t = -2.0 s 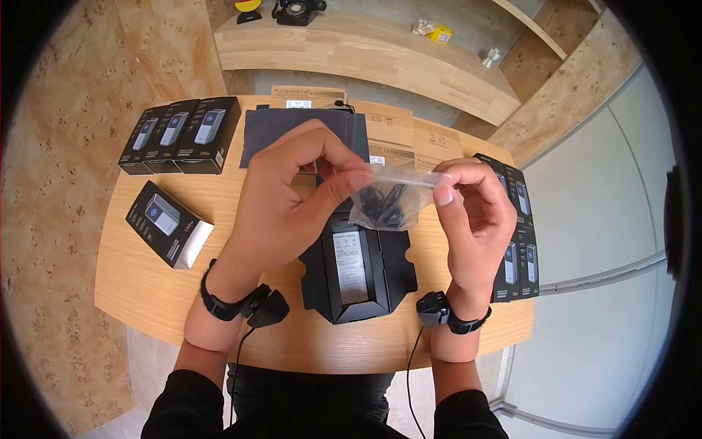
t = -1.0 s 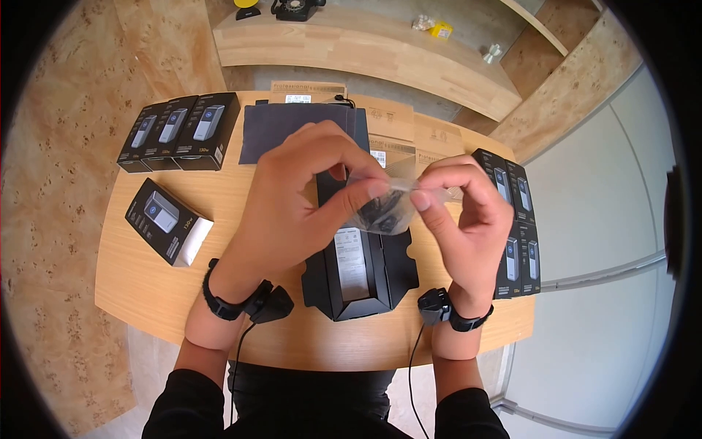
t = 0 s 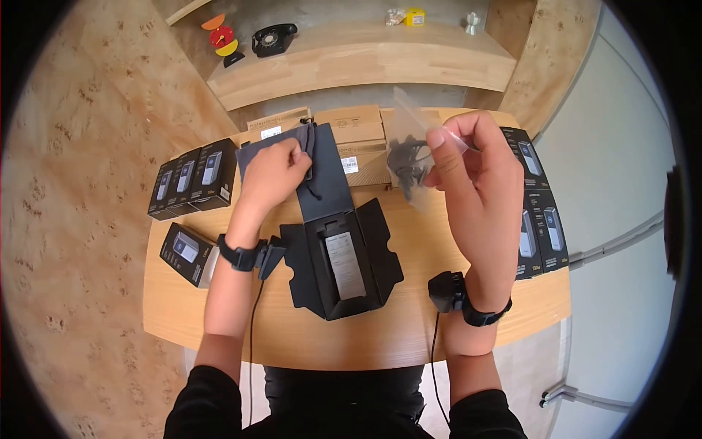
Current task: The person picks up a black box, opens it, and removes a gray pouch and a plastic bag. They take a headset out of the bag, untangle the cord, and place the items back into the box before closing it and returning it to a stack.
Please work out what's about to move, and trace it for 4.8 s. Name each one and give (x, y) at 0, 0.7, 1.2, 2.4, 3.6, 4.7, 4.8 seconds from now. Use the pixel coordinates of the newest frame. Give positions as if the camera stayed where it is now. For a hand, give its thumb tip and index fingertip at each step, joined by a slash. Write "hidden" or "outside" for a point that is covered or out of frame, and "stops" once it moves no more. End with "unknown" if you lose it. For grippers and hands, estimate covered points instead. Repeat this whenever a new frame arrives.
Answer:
clear plastic bag with black cable: (411, 156) (314, 153) (322, 173) (287, 195) hidden hidden hidden
gray drawstring pouch: (274, 148) (288, 189) (294, 195) (278, 208) (275, 202) (304, 199) (317, 201)
left hand: (307, 157)/(292, 163) (267, 175)/(263, 189) (278, 185)/(268, 199) (262, 191)/(254, 207) (257, 196)/(247, 212) (305, 225)/(281, 161) (317, 246)/(313, 183)
right hand: (431, 135)/(445, 147) (361, 141)/(366, 157) (358, 160)/(366, 178) (300, 212)/(310, 209) (285, 257)/(280, 215) (353, 190)/(373, 189) (377, 185)/(378, 182)

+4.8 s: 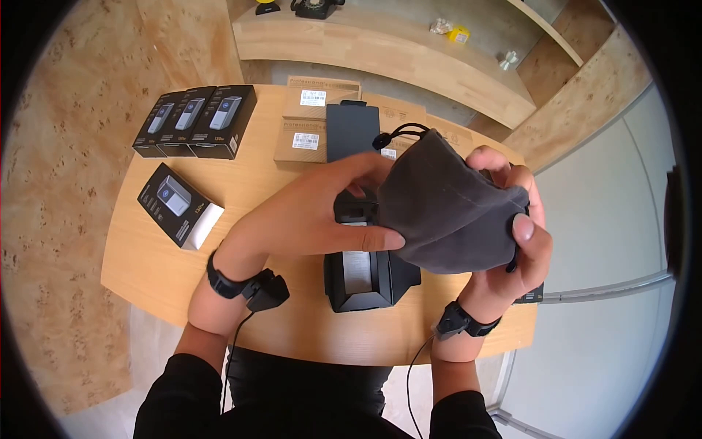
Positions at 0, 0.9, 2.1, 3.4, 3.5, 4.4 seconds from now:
gray drawstring pouch: (452, 206) (380, 241) (350, 257) (351, 259) (353, 266) (369, 264)
black inner box with robot drawing: (360, 264) (360, 264) (360, 264) (360, 264) (360, 264) (373, 258)
left hand: (398, 243)/(398, 173) (365, 315)/(376, 286) (365, 315)/(368, 302) (347, 301)/(349, 265) (339, 296)/(336, 258) (370, 283)/(361, 246)
right hand: (521, 216)/(499, 207) (392, 213)/(390, 179) (378, 274)/(377, 270) (366, 268)/(373, 264) (361, 269)/(368, 263) (413, 234)/(422, 221)

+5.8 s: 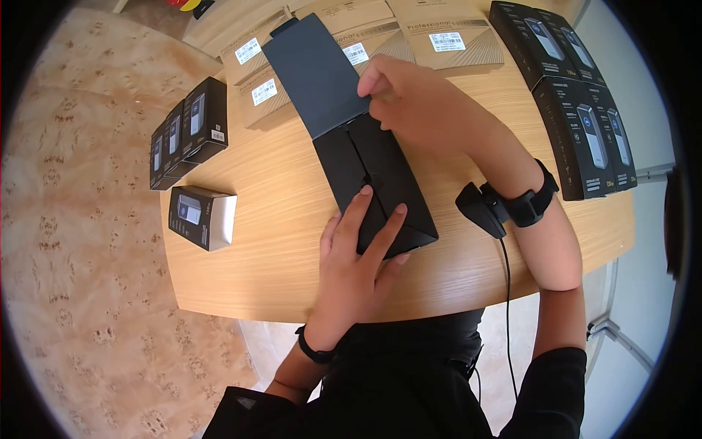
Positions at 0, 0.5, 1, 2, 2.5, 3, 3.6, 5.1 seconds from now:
black inner box with robot drawing: (373, 184) (353, 188) (353, 189) (340, 193) (345, 243) (339, 298) (336, 301) hidden
black product box sleeve: (200, 216) (200, 216) (200, 216) (200, 216) (225, 209) (262, 240) (265, 251) (266, 259)
left hand: (399, 256)/(402, 213) (366, 256)/(336, 211) (355, 253)/(352, 227) (271, 275)/(275, 267) (188, 217)/(195, 221) (216, 240)/(226, 245) (222, 233)/(235, 240) (237, 248)/(230, 229)
right hand: (382, 96)/(369, 84) (364, 137)/(353, 139) (362, 160)/(371, 160) (340, 234)/(307, 179) (363, 291)/(316, 264) (350, 336)/(307, 319) (348, 335)/(313, 321) (264, 309)/(264, 293)

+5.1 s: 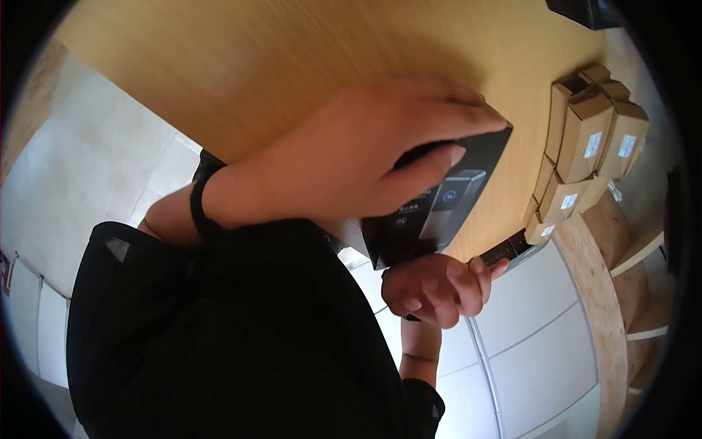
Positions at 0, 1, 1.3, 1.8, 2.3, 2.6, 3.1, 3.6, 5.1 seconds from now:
black product box sleeve: (433, 198) (432, 210) (433, 209) (436, 209) (439, 214) (467, 228) (500, 314) (543, 282) (536, 273)
left hand: (453, 151)/(490, 126) (455, 159)/(488, 131) (456, 156)/(490, 128) (457, 159)/(485, 126) (475, 161)/(498, 117) (504, 194)/(521, 171) (519, 199)/(508, 182) (513, 198)/(505, 194) (505, 195)/(494, 195)
right hand: (413, 298)/(425, 278) (410, 258)/(399, 238) (409, 253)/(394, 241) (403, 248)/(397, 243) (414, 273)/(434, 260) (416, 270)/(482, 271) (458, 326)/(497, 320) (524, 280)/(534, 294) (541, 318)/(562, 320)

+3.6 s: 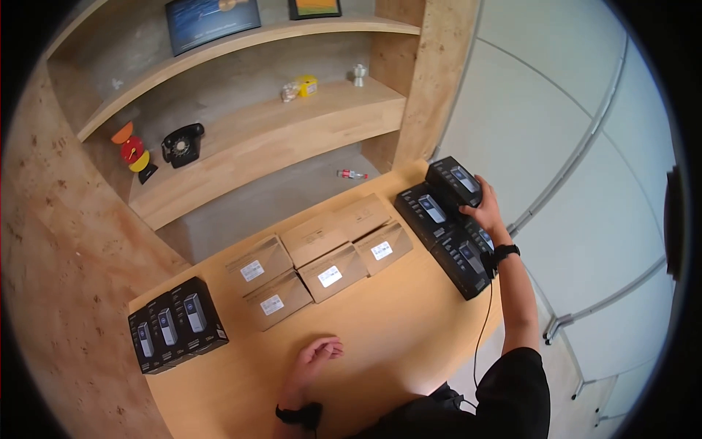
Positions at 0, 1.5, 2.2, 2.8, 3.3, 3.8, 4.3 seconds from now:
black product box sleeve: (201, 315) (201, 315) (201, 313) (201, 314) (207, 307) (205, 311) (357, 356)
left hand: (331, 345)/(338, 340) (330, 351)/(340, 349) (323, 359)/(333, 353) (312, 350)/(328, 342) (263, 319)/(288, 311) (295, 346)/(327, 339) (303, 360)/(346, 366)
right hand: (463, 209)/(477, 176) (363, 347)/(358, 322) (199, 360)/(196, 328) (205, 364)/(192, 330) (202, 351)/(197, 327) (208, 358)/(190, 320) (378, 409)/(348, 392)

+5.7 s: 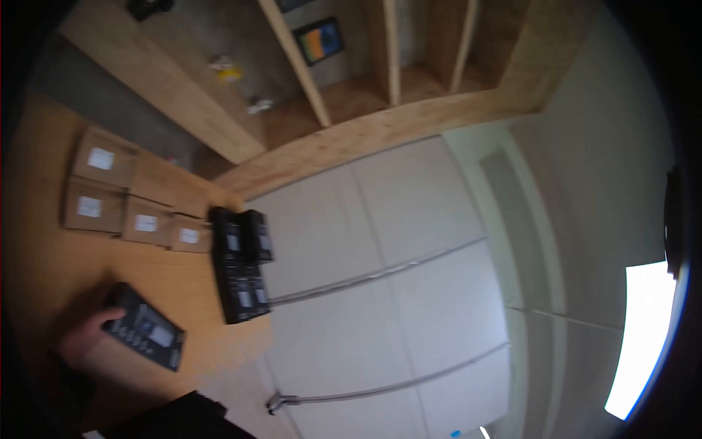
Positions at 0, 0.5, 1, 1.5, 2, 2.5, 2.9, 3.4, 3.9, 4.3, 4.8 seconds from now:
black product box sleeve: (146, 327) (147, 329) (144, 328) (122, 314) (116, 314) (107, 319) (93, 321) (101, 308) (80, 314) (75, 311) (42, 231)
black inner box with robot drawing: hidden hidden hidden hidden hidden (144, 360) (146, 358) (138, 353) (126, 359) (152, 372) (138, 340)
left hand: (117, 329)/(116, 306) (126, 312)/(130, 297) (118, 304)/(116, 280) (105, 327)/(110, 264) (107, 302)/(104, 266) (84, 299)/(74, 272) (55, 288)/(55, 275) (137, 362)/(132, 326) (108, 354)/(107, 322) (101, 354)/(96, 320) (28, 308)/(27, 268)
right hand: (274, 432)/(279, 434) (250, 387)/(254, 396) (177, 353)/(180, 338) (143, 352)/(159, 335) (131, 363)/(149, 338) (134, 376)/(152, 321) (152, 385)/(159, 331) (140, 382)/(152, 336) (135, 391)/(144, 343) (182, 405)/(183, 360) (160, 388)/(174, 341)

